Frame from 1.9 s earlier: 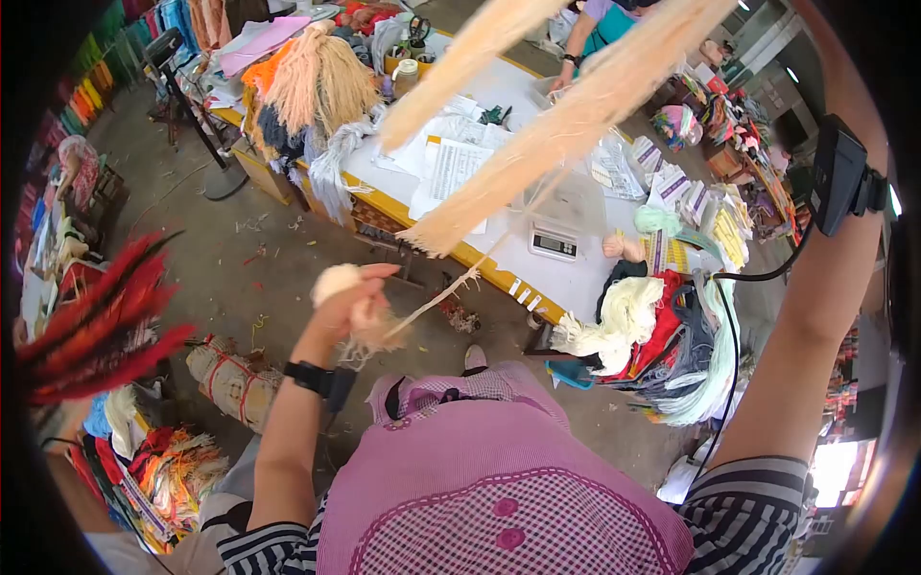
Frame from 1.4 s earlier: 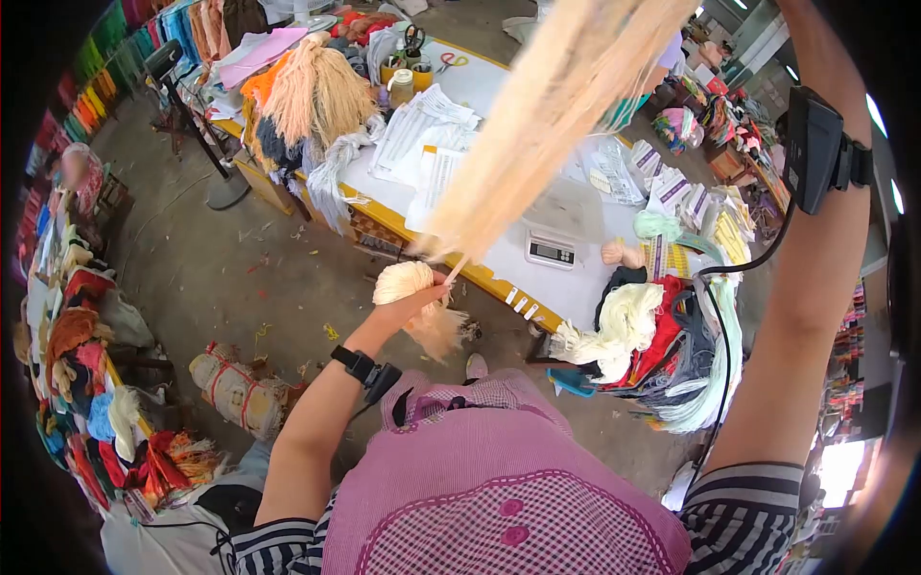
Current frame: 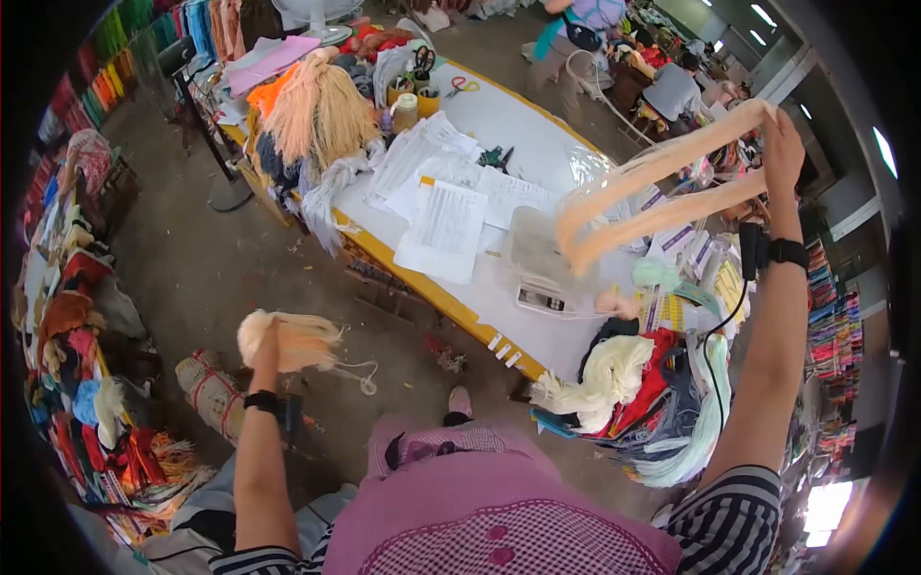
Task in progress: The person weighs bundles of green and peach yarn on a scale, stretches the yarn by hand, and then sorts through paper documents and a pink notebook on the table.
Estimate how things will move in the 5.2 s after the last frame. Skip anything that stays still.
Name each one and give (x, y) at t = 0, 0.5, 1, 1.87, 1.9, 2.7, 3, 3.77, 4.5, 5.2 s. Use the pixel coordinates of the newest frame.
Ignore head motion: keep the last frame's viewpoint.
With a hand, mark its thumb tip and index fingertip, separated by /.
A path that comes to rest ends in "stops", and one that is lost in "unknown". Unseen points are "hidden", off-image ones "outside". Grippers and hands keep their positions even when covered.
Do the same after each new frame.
thick peach yarn bundle: (285, 339) (289, 381) (360, 364) (391, 318) (391, 318) (431, 271) (438, 251) (407, 255) (250, 356) (315, 342)
thin peach yarn bundle: (676, 180) (681, 175) (583, 224) (546, 254) (546, 254) (509, 239) (497, 240) (532, 222) (678, 238) (656, 206)
left hand: (279, 315)/(274, 320) (295, 355)/(293, 368) (330, 353)/(328, 370) (371, 300)/(370, 322) (372, 300)/(371, 321) (469, 255)/(478, 264) (477, 241)/(479, 239) (423, 235)/(434, 229) (223, 328)/(228, 334) (261, 327)/(270, 320)
right hand: (766, 110)/(770, 107) (735, 103)/(732, 99) (625, 177)/(626, 170) (567, 307)/(584, 281) (567, 307)/(583, 281) (507, 238)/(496, 244) (502, 239)/(494, 242) (578, 179)/(576, 181) (780, 157)/(784, 168) (745, 133)/(738, 135)

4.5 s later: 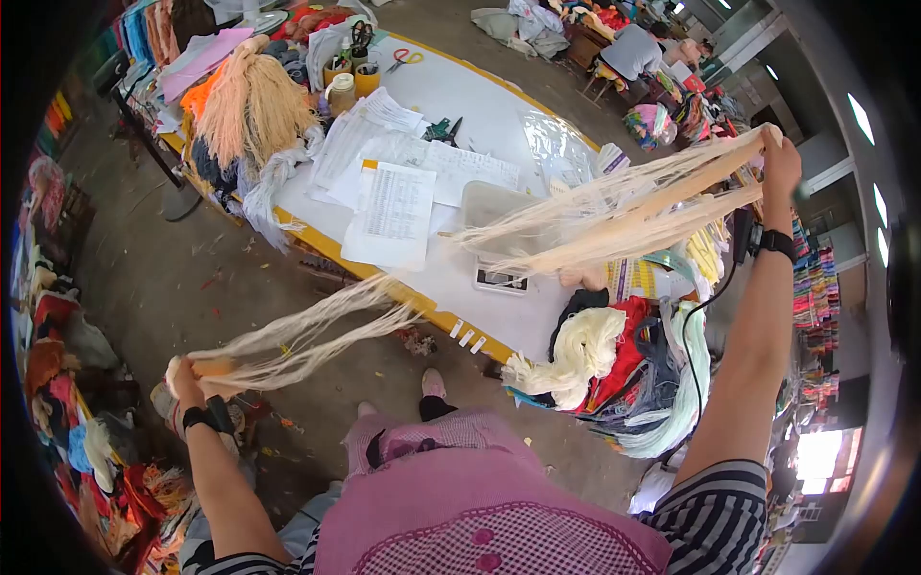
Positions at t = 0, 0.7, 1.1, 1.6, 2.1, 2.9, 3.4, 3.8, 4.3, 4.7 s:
thick peach yarn bundle: (213, 377) (267, 360) (324, 329) (351, 328) (356, 345) (347, 350) (353, 352) (352, 347) (341, 350) (328, 351)
thin peach yarn bundle: (648, 208) (622, 177) (506, 221) (503, 236) stops
left hand: (182, 353)/(188, 358) (211, 354)/(219, 345) (276, 315)/(279, 289) (342, 312)/(360, 308) (388, 356)/(394, 311) (385, 344)/(400, 330) (393, 344)/(407, 321) (392, 341)/(407, 322) (383, 343)/(395, 324) (370, 343)/(380, 321)
right hand: (762, 123)/(765, 135) (724, 97)/(715, 98) (538, 212)/(549, 197) (487, 313)/(490, 299) (396, 349)/(389, 344) (412, 358)/(404, 352) (412, 350)/(406, 347) (412, 346)/(407, 348) (401, 346)/(398, 342) (389, 343)/(387, 343)

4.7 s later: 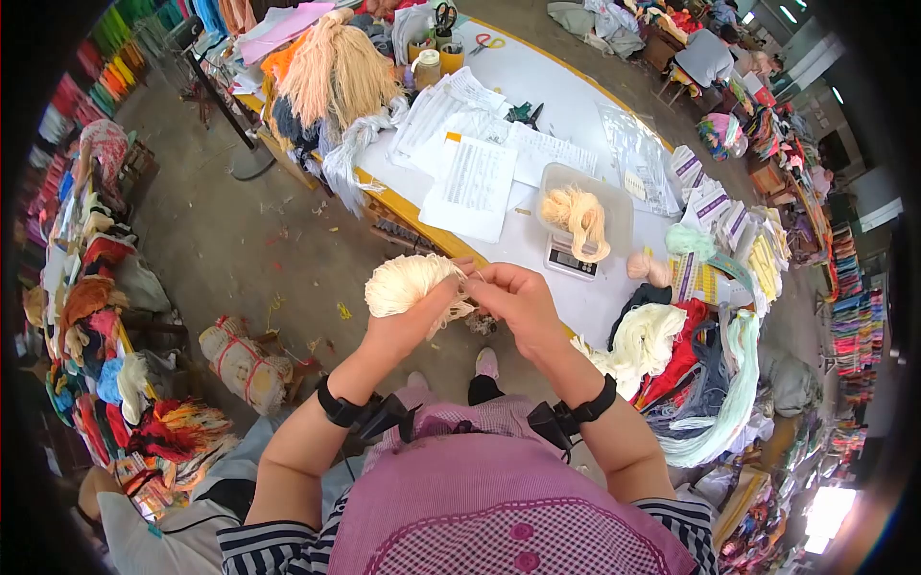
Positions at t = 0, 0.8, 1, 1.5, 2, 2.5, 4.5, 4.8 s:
thick peach yarn bundle: (410, 286) (364, 284) (335, 287) (257, 326) (304, 340) (306, 336) hidden hidden
left hand: (454, 282)/(465, 264) (299, 220)/(315, 218) (254, 234)/(261, 234) (213, 297)/(218, 294) (219, 302)/(225, 290) (210, 319)/(216, 312) unknown
right hand: (473, 285)/(470, 286) (496, 223)/(490, 237) (608, 176)/(602, 191) (828, 150)/(825, 158) (658, 201)/(647, 200) (574, 253)/(579, 257) unknown

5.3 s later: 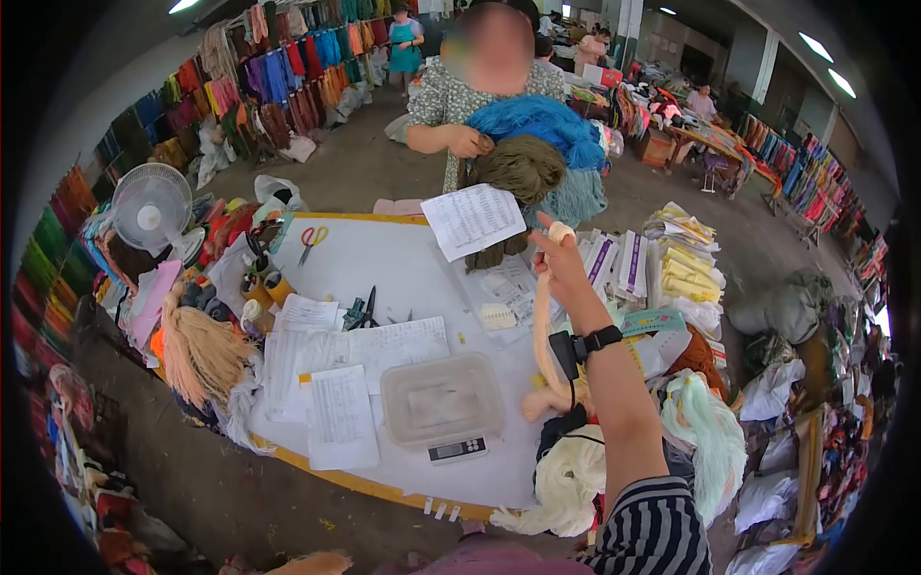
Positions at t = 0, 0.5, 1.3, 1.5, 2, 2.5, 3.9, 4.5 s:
thick peach yarn bundle: hidden (322, 570) (237, 563) (231, 573) outside outside outside (314, 569)
thin peach yarn bundle: hidden (541, 304) (544, 400) (228, 541) outside outside hidden hidden

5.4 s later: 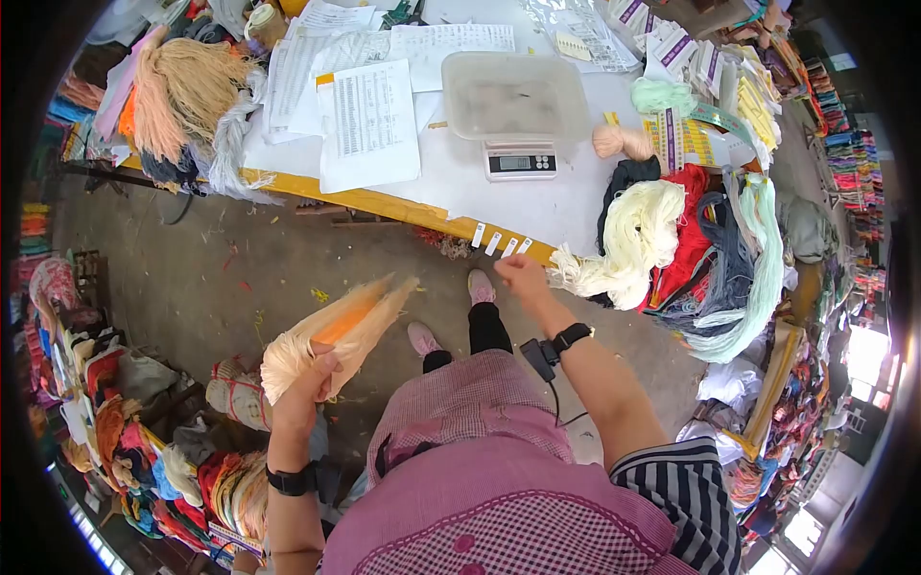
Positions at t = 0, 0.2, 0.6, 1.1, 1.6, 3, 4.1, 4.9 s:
thick peach yarn bundle: (325, 342) (319, 341) (307, 338) (298, 325) (298, 325) (284, 276) (282, 278) (241, 343)
small white label: (478, 234) (478, 234) (478, 234) (478, 234) (481, 233) (317, 263) (333, 297) (295, 333)
right hand: (497, 264)/(504, 262) (474, 261)/(477, 266) (471, 249)/(471, 259) (475, 246)/(469, 250) (478, 242)/(472, 245) (334, 234)/(344, 231) (342, 294)/(348, 295) (300, 340)/(312, 343)

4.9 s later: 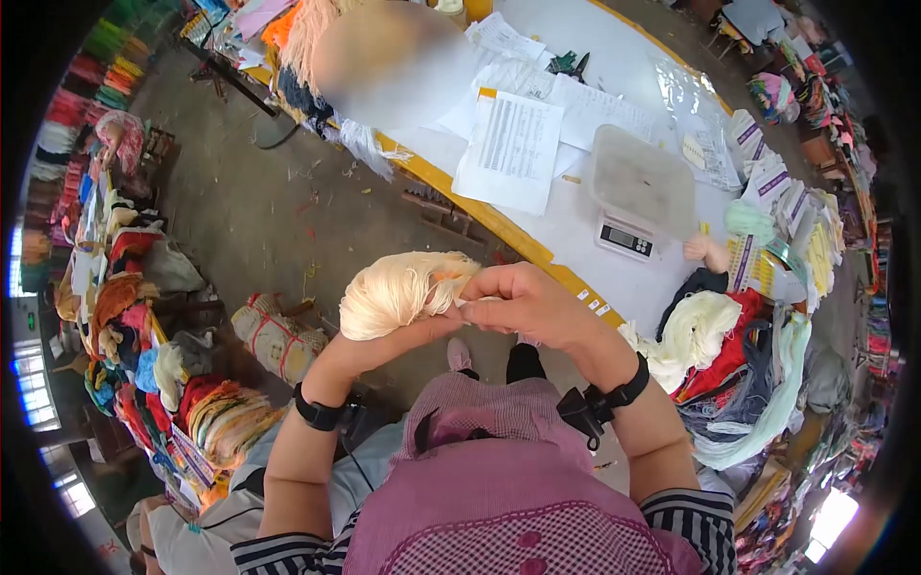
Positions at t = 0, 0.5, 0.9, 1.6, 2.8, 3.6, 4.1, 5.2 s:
thick peach yarn bundle: (400, 292) (377, 342) (417, 320) (374, 315) (349, 431) (358, 345) (395, 283) (391, 232)
thin peach yarn bundle: hidden (451, 325) (678, 456) (815, 359) (793, 369) stops
small white label: (459, 305) (482, 363) hidden hidden hidden hidden hidden hidden
left hand: (452, 327)/(456, 288) (442, 359)/(439, 274) (356, 260)/(374, 235) (372, 298)/(365, 308) (375, 485)/(414, 469) (332, 363)/(322, 306) (398, 276)/(385, 249) (320, 204)/(319, 198)
right hand: (468, 313)/(465, 320) (489, 356)/(480, 370) (792, 509)/(781, 495) (836, 346)/(838, 354) (394, 433)/(351, 405) (366, 292)/(320, 295) (407, 258)/(385, 247) (501, 309)/(493, 291)

